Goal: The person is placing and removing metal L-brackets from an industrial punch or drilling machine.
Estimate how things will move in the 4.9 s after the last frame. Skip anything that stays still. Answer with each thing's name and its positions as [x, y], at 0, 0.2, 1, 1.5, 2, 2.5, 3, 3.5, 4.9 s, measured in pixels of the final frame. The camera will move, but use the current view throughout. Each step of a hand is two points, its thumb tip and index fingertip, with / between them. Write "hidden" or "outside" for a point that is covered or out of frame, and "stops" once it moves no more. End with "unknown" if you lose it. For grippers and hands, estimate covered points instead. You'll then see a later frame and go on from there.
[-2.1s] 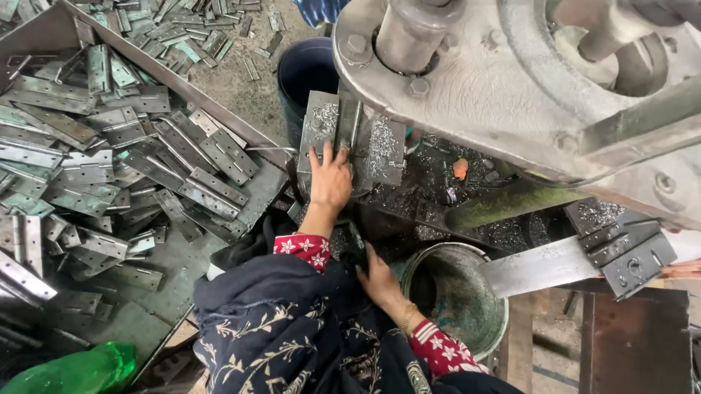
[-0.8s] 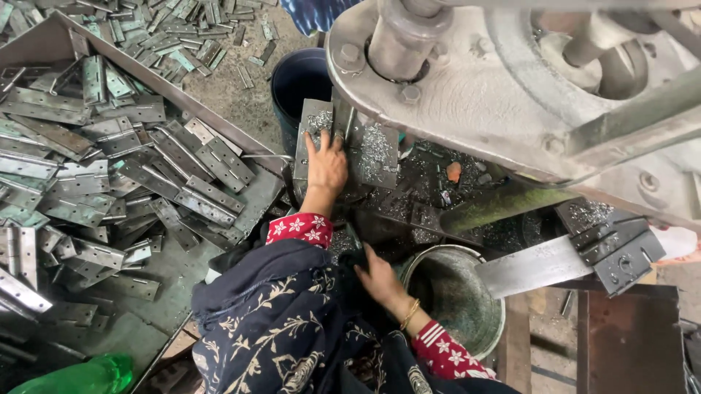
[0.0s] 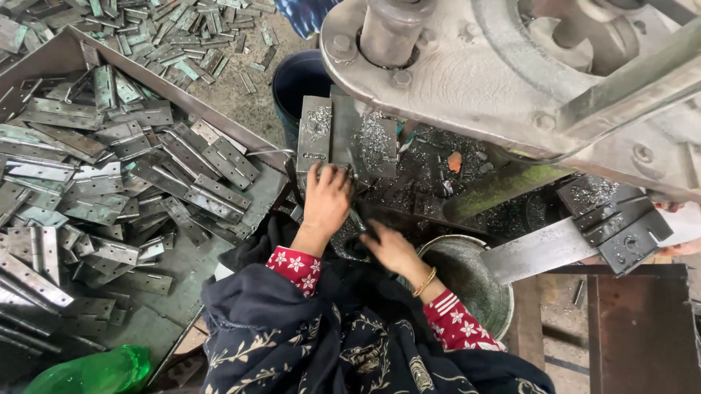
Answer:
steel hinge: [342, 178] [366, 181] [349, 158] [352, 151] [352, 146] [349, 139] [349, 128] [348, 120] [346, 104]
bent metal lever handle: [359, 222] [360, 222] [363, 215] [365, 232] [366, 238] [360, 221] [362, 227] stops
left hand: [345, 194]/[345, 177] [344, 181]/[339, 172] [344, 195]/[342, 180] [346, 187]/[344, 177] [346, 189]/[344, 173] [347, 178]/[343, 173] [350, 174]/[346, 168] [349, 167]/[347, 161] [347, 149]/[342, 140]
right hand: [362, 237]/[372, 217] [380, 208]/[389, 186] [366, 231]/[370, 202] [368, 262]/[381, 237] [364, 263]/[375, 240] [367, 249]/[377, 227] [365, 257]/[378, 234] [363, 260]/[374, 238] [362, 259]/[372, 233]

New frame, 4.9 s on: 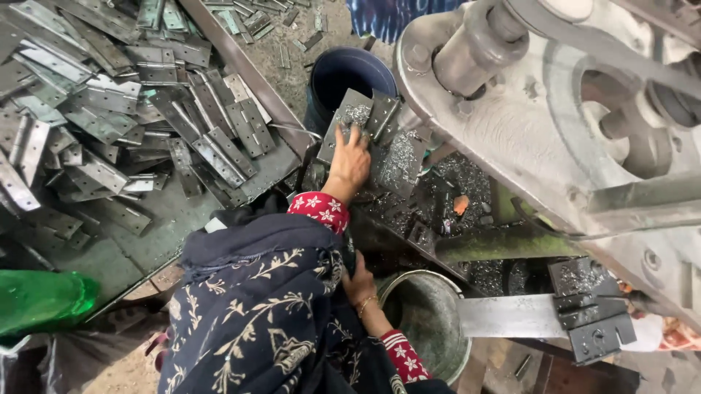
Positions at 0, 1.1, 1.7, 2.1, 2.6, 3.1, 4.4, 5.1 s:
steel hinge: [184, 167] [177, 181] [167, 202] [170, 212] [174, 207] [174, 216] [370, 161] [378, 152]
bent metal lever handle: [349, 243] [355, 230] [353, 229] [351, 230] [355, 228] [355, 227] [356, 233] [352, 239]
left hand: [365, 160]/[363, 149] [191, 204]/[169, 196] [170, 224]/[145, 212] [183, 241]/[168, 226] [176, 234]/[157, 216] [174, 243]/[161, 221] [353, 198]/[372, 190] [350, 192]/[355, 180]
right hand: [342, 269]/[359, 248] [356, 265]/[369, 242] [353, 262]/[369, 240] [351, 263]/[367, 241] [354, 263]/[370, 241] [353, 262]/[370, 240] [350, 266]/[370, 242] [346, 274]/[363, 250]

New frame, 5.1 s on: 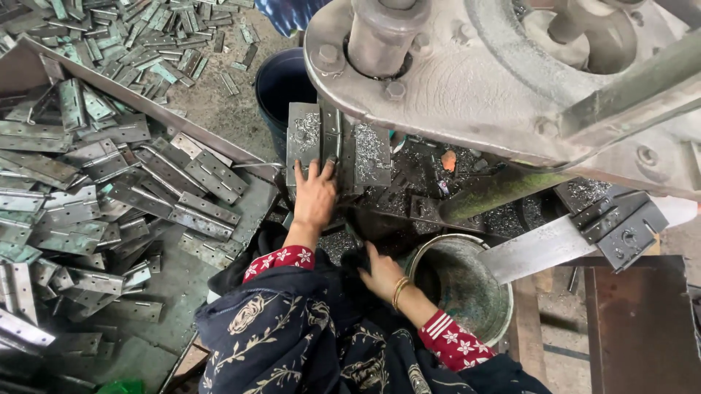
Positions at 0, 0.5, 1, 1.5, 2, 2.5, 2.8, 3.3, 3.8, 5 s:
steel hinge: [337, 148] [333, 148] [333, 137] [335, 125] [333, 125] [334, 116] [337, 114] [329, 125] [325, 165] [331, 153]
left hand: [332, 193]/[331, 178] [336, 194]/[330, 187] [334, 182]/[330, 178] [336, 170]/[332, 164] [330, 158]/[325, 155] [329, 145]/[325, 139] [330, 140]/[327, 136] [326, 159]/[320, 155] [323, 203]/[320, 190] [329, 195]/[326, 184]
right hand: [360, 270]/[369, 240] [358, 260]/[368, 231] [356, 268]/[365, 242] [356, 272]/[365, 246] [357, 261]/[366, 234] [358, 257]/[367, 229] [355, 266]/[364, 241] [355, 257]/[365, 229] [351, 257]/[362, 229] [355, 249]/[361, 218]

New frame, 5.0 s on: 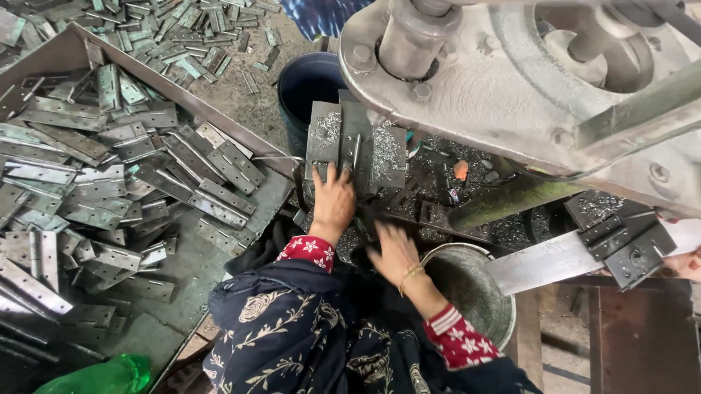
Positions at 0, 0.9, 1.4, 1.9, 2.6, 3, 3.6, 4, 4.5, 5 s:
steel hinge: [355, 155] [353, 140] [356, 126] [352, 124] [350, 108] stops
steel hinge: [222, 238] [222, 238] [222, 238] [222, 238] [222, 238] [222, 232] [204, 223] [179, 230] [348, 153] [351, 155]
bent metal lever handle: [367, 223] [363, 243] [364, 242] [359, 228] [359, 227] [352, 224] [354, 225] [359, 221] [363, 225] [364, 225]
left hand: [349, 196]/[346, 185] [351, 183]/[347, 175] [356, 165]/[353, 160] [349, 165]/[345, 158] [341, 159]/[336, 155] [219, 218]/[200, 202] [227, 232]/[194, 234] [184, 234]/[151, 227] [349, 193]/[354, 170] [343, 199]/[343, 184]
right hand: [370, 251]/[378, 220] [362, 272]/[375, 246] [366, 271]/[378, 244] [368, 259]/[379, 233] [367, 252]/[378, 227] [366, 253]/[375, 227] [368, 252]/[378, 227] [368, 250]/[379, 226] [367, 253]/[379, 227] [368, 256]/[379, 228]

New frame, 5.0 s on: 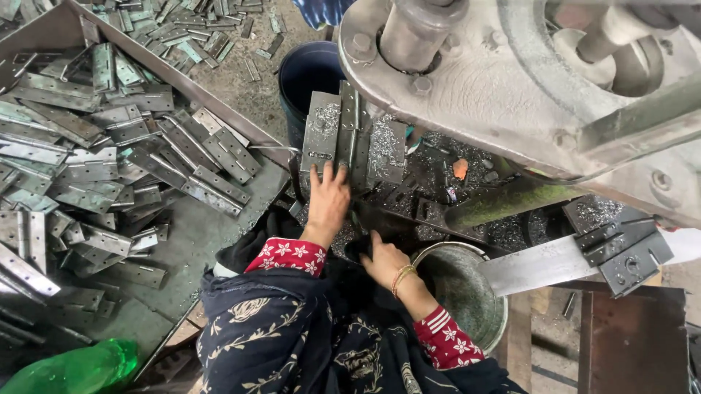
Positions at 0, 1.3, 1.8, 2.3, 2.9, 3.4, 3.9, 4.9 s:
steel hinge: [350, 153] [349, 133] [352, 121] [352, 114] [346, 122] [342, 157] [372, 181] [350, 149]
left hand: [340, 198]/[341, 183] [346, 177]/[342, 170] [348, 165]/[344, 158] [348, 150]/[344, 145] [345, 163]/[338, 158] [334, 200]/[335, 186] [345, 177]/[344, 163] [339, 191]/[340, 179]
right hand: [363, 256]/[376, 229] [357, 258]/[371, 230] [354, 263]/[366, 240] [354, 269]/[366, 244] [357, 251]/[369, 227] [352, 248]/[367, 225] [390, 195]/[392, 187] [355, 267]/[369, 243]

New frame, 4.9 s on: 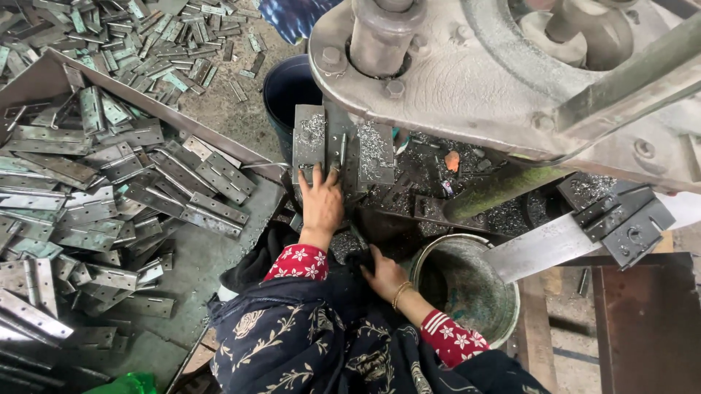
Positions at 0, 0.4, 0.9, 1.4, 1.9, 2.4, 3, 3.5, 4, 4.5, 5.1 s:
steel hinge: [342, 154] [339, 153] [337, 156] [337, 154] [341, 142] [333, 130] [328, 114] [325, 110] [327, 123] stops
shiny steel hinge: [211, 220] [211, 220] [211, 220] [211, 220] [211, 220] [211, 220] [211, 220] [211, 220] [206, 215] [192, 220] [321, 175]
bent metal lever handle: [359, 240] [357, 230] [357, 232] [359, 241] [360, 242] [353, 234] [352, 226] [358, 236] [347, 221] stops
left hand: [337, 196]/[336, 184] [336, 197]/[332, 190] [342, 200]/[336, 194] [340, 196]/[336, 190] [341, 184]/[338, 177] [339, 170]/[334, 163] [334, 152]/[329, 147] [332, 152]/[328, 145] [207, 215]/[182, 206] [204, 226]/[173, 226] [306, 183]/[292, 158]
right hand: [362, 268]/[373, 243] [362, 258]/[373, 234] [362, 259]/[373, 234] [360, 266]/[369, 242] [361, 268]/[370, 244] [357, 263]/[367, 236] [359, 254]/[367, 229] [356, 258]/[366, 235] [356, 248]/[363, 225] [360, 253]/[368, 228] [354, 255]/[362, 229]

